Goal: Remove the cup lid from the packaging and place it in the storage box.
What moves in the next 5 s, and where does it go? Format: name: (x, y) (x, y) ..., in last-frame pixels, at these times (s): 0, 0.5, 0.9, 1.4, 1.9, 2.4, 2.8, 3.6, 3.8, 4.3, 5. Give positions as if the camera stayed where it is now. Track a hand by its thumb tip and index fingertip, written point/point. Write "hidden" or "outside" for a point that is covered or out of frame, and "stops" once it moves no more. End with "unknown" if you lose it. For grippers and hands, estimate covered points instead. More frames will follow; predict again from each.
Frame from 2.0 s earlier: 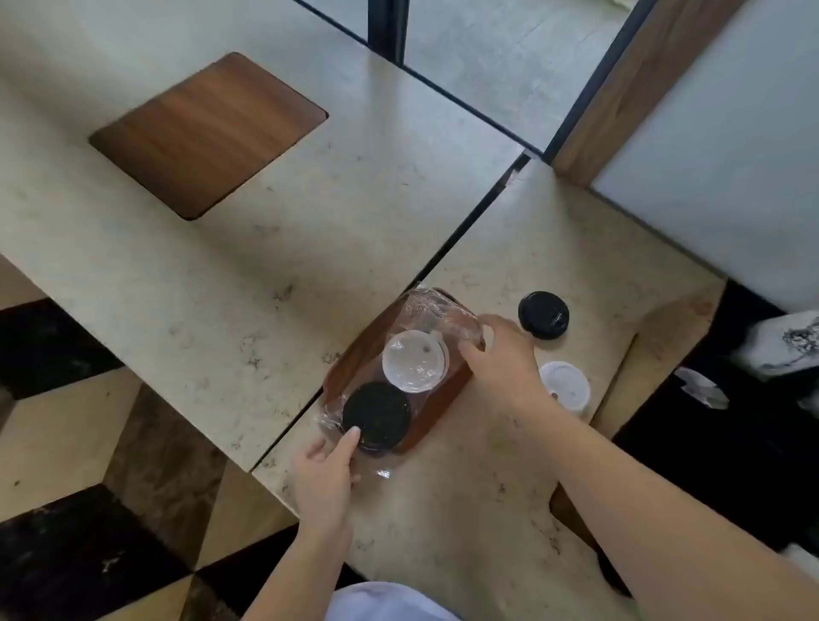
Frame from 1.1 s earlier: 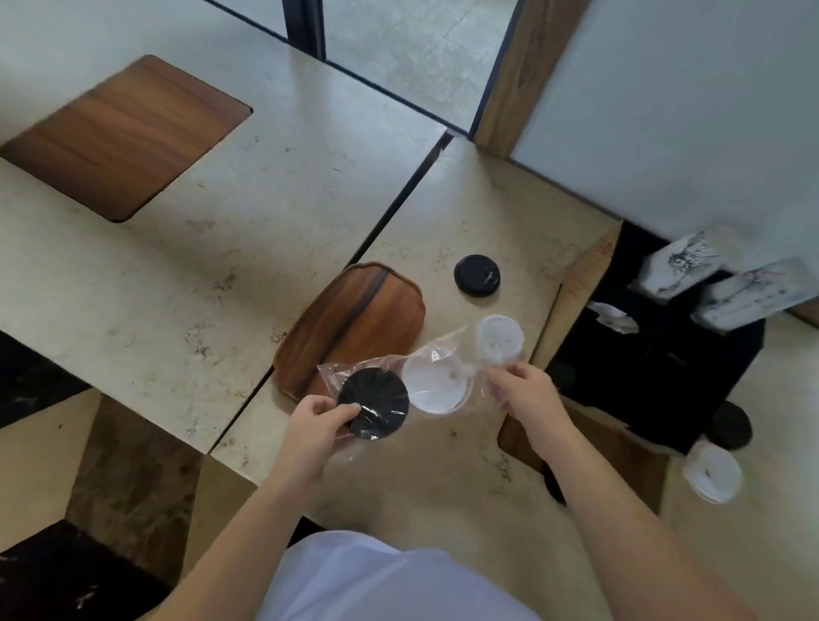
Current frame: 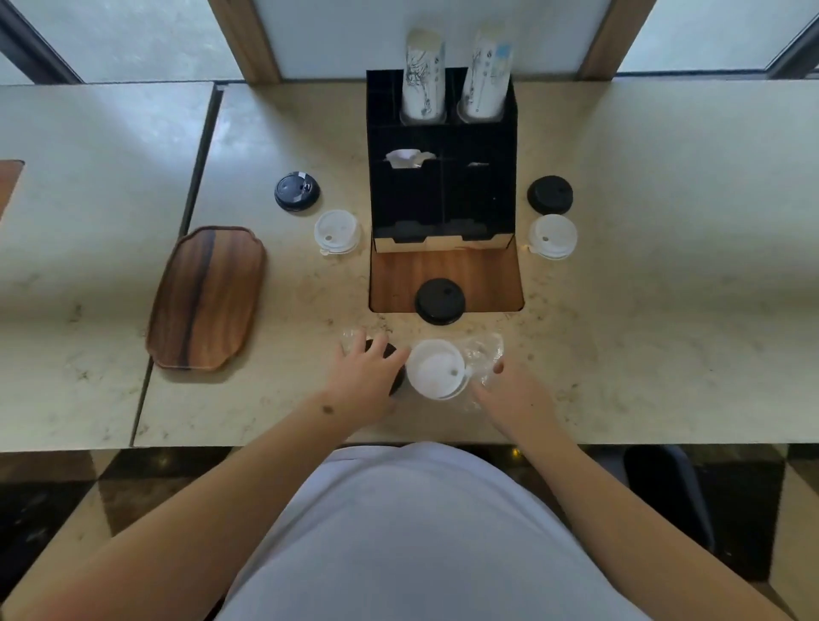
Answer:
clear plastic bag: (425, 369) (437, 375) (438, 372) (433, 373) (450, 374) (447, 373) (440, 371) (440, 351) (449, 346) stops
white cup lids: (436, 369) (437, 370) (437, 370) (437, 370) (437, 370) (437, 370) (434, 370) (500, 344) (527, 322) (467, 190) (467, 212)
black cup lids: (384, 366) (381, 363) (386, 368) (385, 369) (387, 369) (387, 370) (387, 370) (384, 354) (387, 350) (391, 341) (390, 341)
left hand: (394, 397)/(402, 347) (391, 393)/(406, 337) (387, 392)/(400, 334) (386, 395)/(395, 339) (390, 394)/(397, 338) (383, 390)/(396, 340) (383, 392)/(395, 340) (381, 378)/(389, 327) (385, 373)/(392, 323) stops
right hand: (478, 382)/(494, 380) (529, 381)/(530, 394) (486, 367)/(495, 337) (470, 378)/(500, 343) (501, 395)/(511, 349) (494, 381)/(491, 379) (458, 373)/(454, 377) (506, 332)/(509, 332) (523, 323)/(526, 309) (476, 214)/(475, 185) (482, 229)/(470, 212)

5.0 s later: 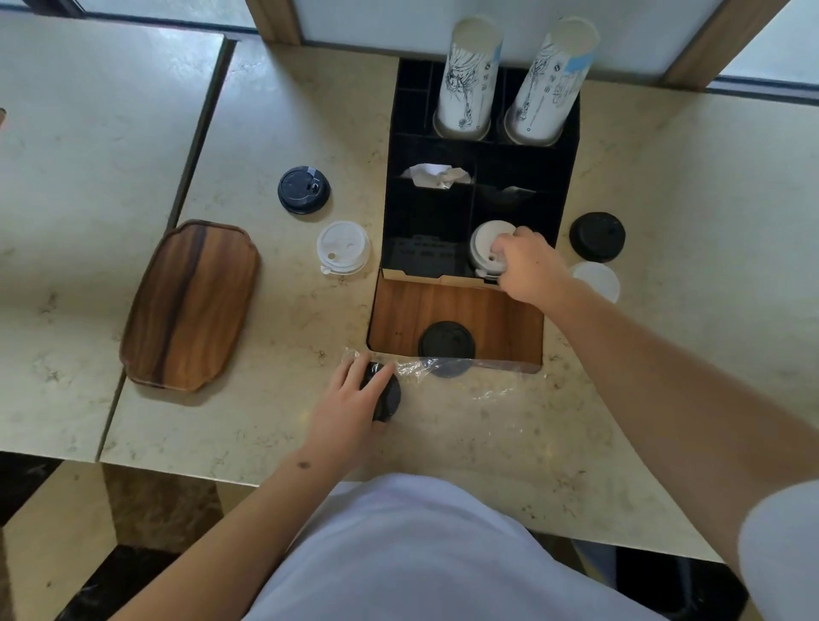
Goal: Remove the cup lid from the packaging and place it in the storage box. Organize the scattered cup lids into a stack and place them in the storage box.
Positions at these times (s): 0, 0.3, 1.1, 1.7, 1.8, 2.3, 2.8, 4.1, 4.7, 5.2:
clear plastic bag: (448, 403) (450, 406) (433, 403) (436, 419) (436, 421) (448, 424) (418, 402) (423, 407) (413, 406) (400, 407)
black cup lids: (381, 392) (382, 390) (395, 405) (394, 410) (394, 416) (414, 421) (455, 411) (413, 242) (423, 239) (423, 239)
left hand: (375, 424)/(388, 365) (378, 424)/(390, 367) (399, 431)/(404, 375) (402, 437)/(407, 378) (402, 441)/(404, 380) (389, 457)/(396, 375) (389, 410)/(362, 353) (367, 429)/(355, 352) (372, 433)/(358, 354) (320, 407)/(298, 406)
right hand: (508, 272)/(497, 248) (520, 325)/(521, 313) (433, 419)/(428, 415) (419, 414)/(422, 418) (413, 424)/(421, 419) (442, 419)/(447, 424) (476, 413)/(475, 410) (424, 262)/(419, 230) (478, 371)/(482, 356) (490, 429)/(497, 430)

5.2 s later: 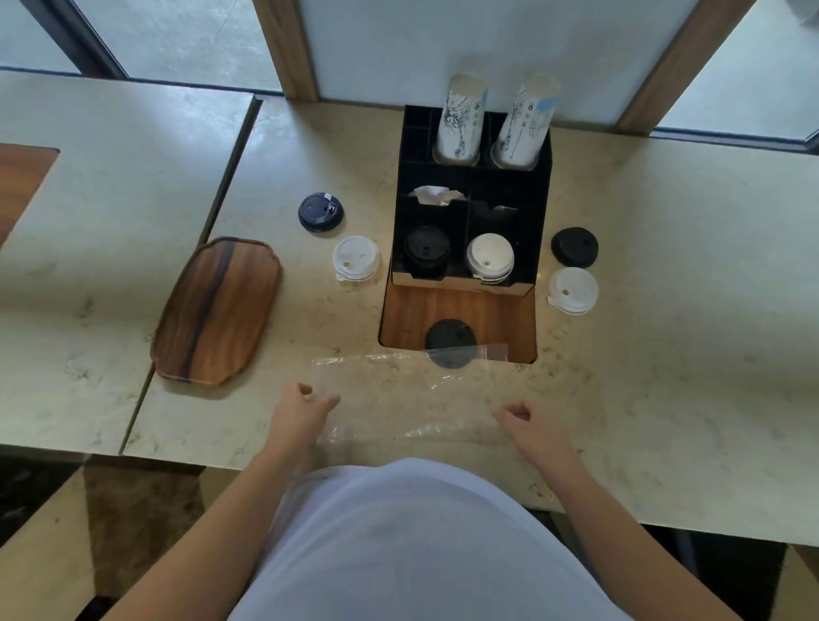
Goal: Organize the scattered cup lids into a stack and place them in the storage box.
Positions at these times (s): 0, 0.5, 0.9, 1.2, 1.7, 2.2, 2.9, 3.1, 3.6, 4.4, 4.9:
clear plastic bag: (409, 397) (357, 388) (312, 383) (296, 386) (284, 377) stops
black cup lid: (450, 343) (450, 343) (450, 343) (450, 343) (450, 343) (450, 343) (453, 334) (451, 340) (454, 352) (464, 294) (481, 285)
left hand: (336, 397)/(315, 397) (283, 437)/(284, 441) (248, 469)/(250, 473) (241, 472)/(244, 484) (212, 446)/(195, 461) (385, 379)/(383, 386) (448, 342)/(437, 340) (447, 336)/(423, 331) (439, 348)/(436, 334) (458, 256)/(483, 259) (477, 246)/(504, 250)
right hand: (494, 407)/(500, 410) (439, 357)/(436, 359) (367, 319)/(364, 323) (341, 314)/(348, 319) (358, 342)/(361, 318) (478, 366)/(474, 365) (472, 346)/(479, 336) (473, 349)/(490, 355) (460, 366)/(463, 362) (512, 285)/(501, 308) (556, 256)/(586, 227)

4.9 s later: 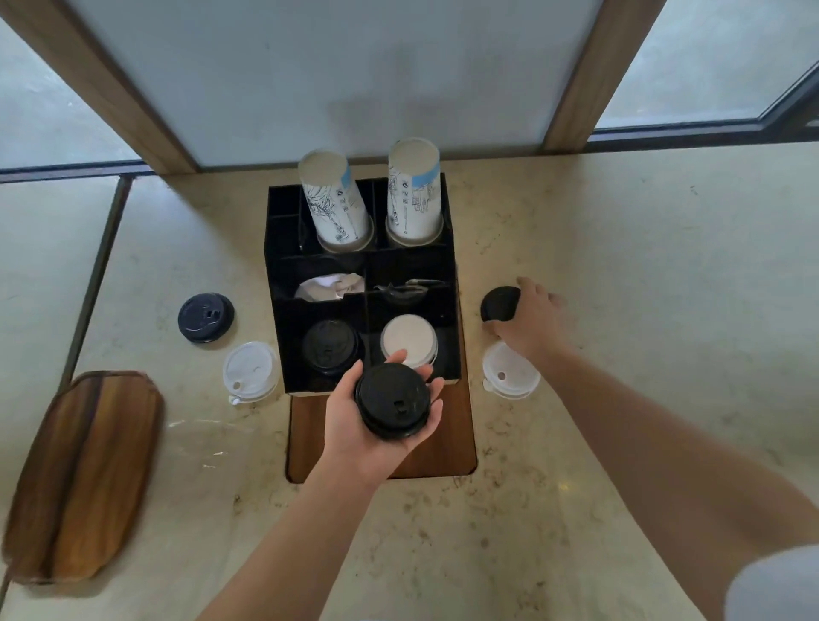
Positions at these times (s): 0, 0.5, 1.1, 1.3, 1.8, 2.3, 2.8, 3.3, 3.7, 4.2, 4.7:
black cup lid: (392, 399) (384, 396) (350, 491) (321, 512) (231, 559) (168, 581) hidden hidden hidden hidden hidden
black cup lid: (504, 307) (478, 320) (371, 488) (340, 504) (252, 535) (195, 557) (126, 449) (145, 437) (133, 440) hidden hidden
black cup lid: (206, 318) (206, 318) (206, 318) (206, 318) (206, 318) (206, 318) (206, 318) (203, 318) (154, 330) (163, 486) (247, 533)
left hand: (372, 363)/(411, 356) (364, 351)/(392, 349) (361, 466)/(376, 420) (309, 465)/(344, 438) (225, 486)/(299, 478) (172, 469)/(248, 495) (94, 423)/(144, 399) (116, 416)/(154, 395) (98, 418)/(140, 396) (114, 454)/(190, 424) (215, 478)/(280, 461)
right hand: (489, 325)/(520, 283) (471, 300)/(482, 305) (360, 432)/(340, 484) (352, 460)/(347, 518) (212, 617)/(249, 471) outside/(140, 540) (150, 381)/(180, 337) (226, 312)/(180, 308) (147, 362)/(154, 308) (121, 554)/(148, 411) (215, 615)/(227, 481)

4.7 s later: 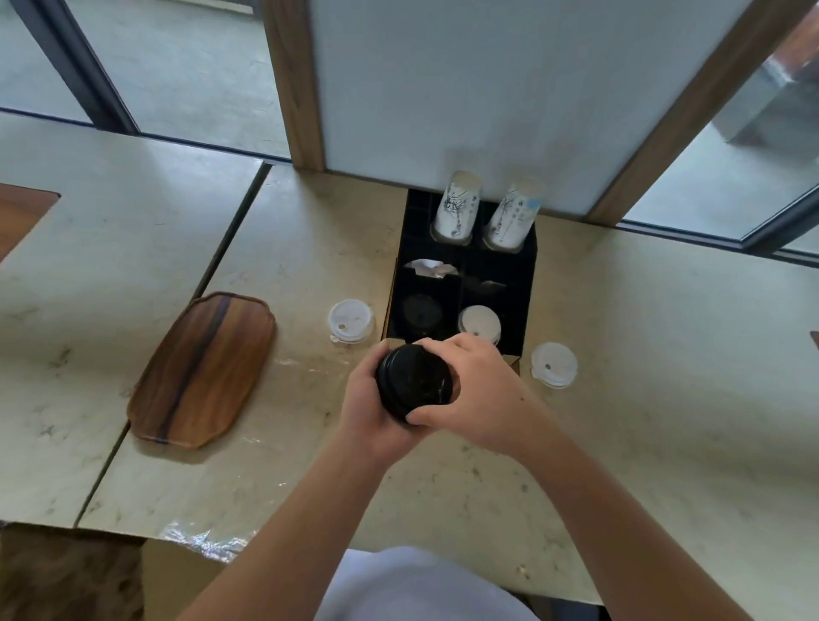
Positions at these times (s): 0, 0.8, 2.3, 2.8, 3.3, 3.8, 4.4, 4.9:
black cup lid: (417, 380) (406, 358) (421, 308) stops
white cup lid: (351, 320) (351, 320) (351, 320) (351, 320) (346, 326) (342, 306) (472, 364) (510, 375)
left hand: (397, 343)/(436, 346) (408, 336)/(425, 337) (407, 303)/(415, 305) (353, 333)/(353, 331) (318, 338)/(316, 333) (321, 279)/(368, 294) (466, 333)/(498, 352) (511, 343)/(531, 369)
right hand: (408, 413)/(415, 340) (393, 383)/(404, 331) (410, 328)/(435, 293) (400, 311)/(399, 281) (338, 335)/(340, 306) (328, 324)/(334, 266) (545, 352)/(553, 337) (541, 378)/(569, 346)

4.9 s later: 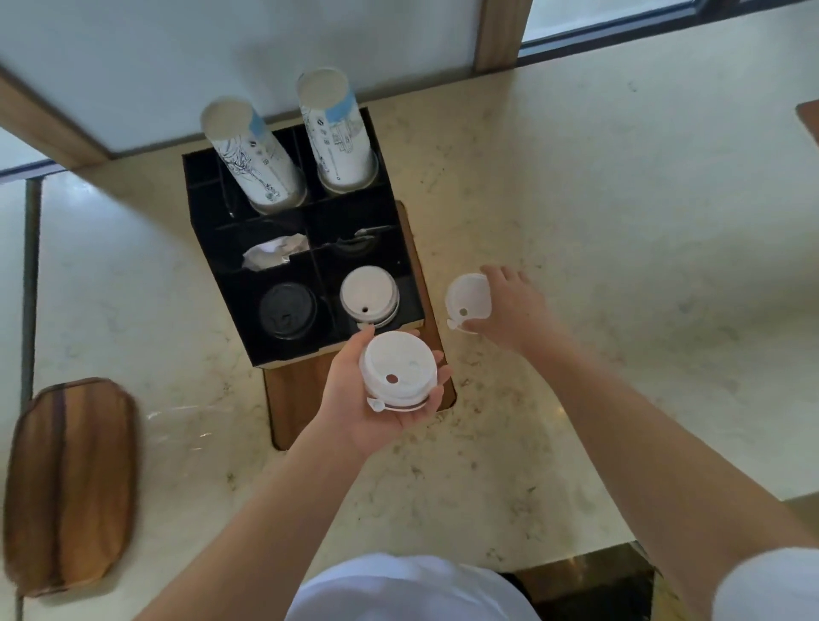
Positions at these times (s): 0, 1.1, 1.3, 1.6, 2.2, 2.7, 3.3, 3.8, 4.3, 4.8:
white cup lid: (398, 370) (378, 407) (372, 402) hidden hidden hidden hidden hidden hidden hidden
white cup lid: (472, 301) (384, 396) (379, 391) (387, 353) (361, 294) (363, 293) (365, 294) (372, 296) stops
left hand: (384, 329)/(426, 346) (340, 353)/(401, 362) (341, 342)/(398, 354) (377, 335)/(380, 336) (349, 312)/(349, 314) (333, 302)/(347, 302) (337, 297)/(353, 301) (349, 292)/(372, 305) (360, 310)/(359, 311) (133, 595)/(141, 590)
right hand: (461, 326)/(485, 271) (375, 442)/(380, 349) (372, 433)/(374, 343) (387, 379)/(380, 315) (367, 317)/(358, 269) (384, 308)/(358, 262) (391, 301)/(363, 261) (384, 298)/(355, 271) (397, 298)/(357, 269) (298, 479)/(270, 454)

